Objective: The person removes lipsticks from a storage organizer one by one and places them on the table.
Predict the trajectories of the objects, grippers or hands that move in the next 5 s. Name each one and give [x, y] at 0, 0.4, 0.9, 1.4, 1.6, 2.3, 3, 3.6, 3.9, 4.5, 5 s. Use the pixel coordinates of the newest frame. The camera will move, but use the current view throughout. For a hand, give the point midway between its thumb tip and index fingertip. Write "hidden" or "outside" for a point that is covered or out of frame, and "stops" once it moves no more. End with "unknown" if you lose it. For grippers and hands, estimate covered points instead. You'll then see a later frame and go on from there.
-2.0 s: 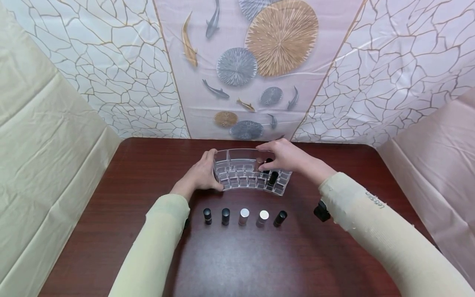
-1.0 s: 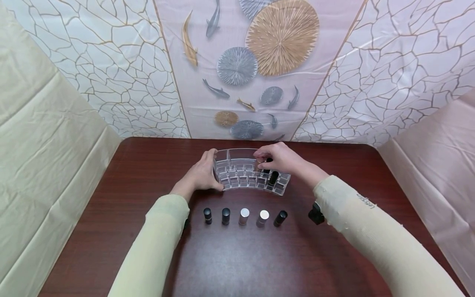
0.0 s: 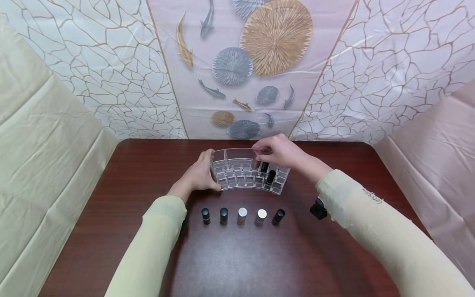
rose-gold lipstick: [257, 161] [257, 158] [258, 162] [277, 176] [287, 181] [295, 197] [295, 214] [295, 218] stops
right hand: [260, 155] [260, 152] [263, 158] [282, 171] [292, 176] [300, 193] [300, 208] [299, 213] [299, 213] [301, 209] [297, 186]

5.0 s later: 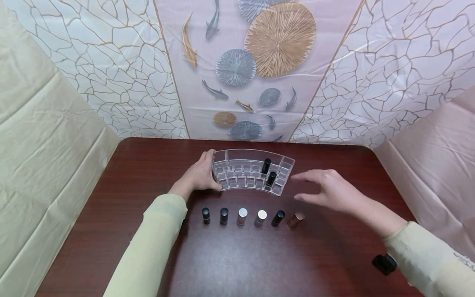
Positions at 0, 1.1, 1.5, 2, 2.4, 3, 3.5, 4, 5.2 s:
right hand: [298, 188] [275, 163] [270, 158] [266, 154] [265, 155] [263, 159] [266, 162] [267, 162] [270, 159]

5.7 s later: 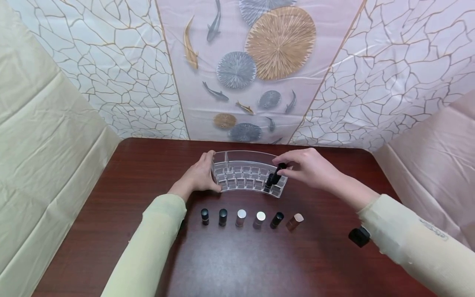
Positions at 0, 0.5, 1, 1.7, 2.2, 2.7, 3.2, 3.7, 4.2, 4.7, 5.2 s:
long black lipstick: [278, 173] [294, 178] [300, 188] [312, 209] [313, 217] [313, 221] stops
right hand: [281, 167] [296, 172] [303, 182] [314, 202] [317, 210] [316, 214] [316, 216] [312, 200] [306, 188] [298, 182] [288, 178]

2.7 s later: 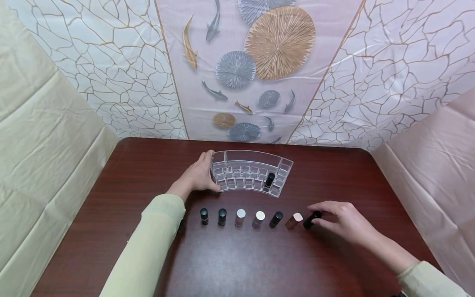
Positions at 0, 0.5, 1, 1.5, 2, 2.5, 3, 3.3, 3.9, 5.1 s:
right hand: [315, 214] [315, 215] [312, 200] [305, 188] [298, 182] [287, 178] [280, 176] [278, 173] [275, 176] [274, 174]

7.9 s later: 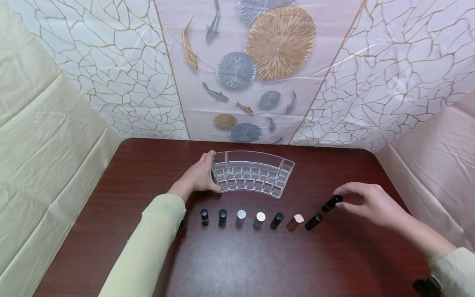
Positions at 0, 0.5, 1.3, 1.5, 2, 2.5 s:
black lipstick with band: [332, 203] [334, 216] [332, 221] stops
right hand: [339, 200] [342, 212] [339, 218] [338, 218] [338, 218] [344, 206]

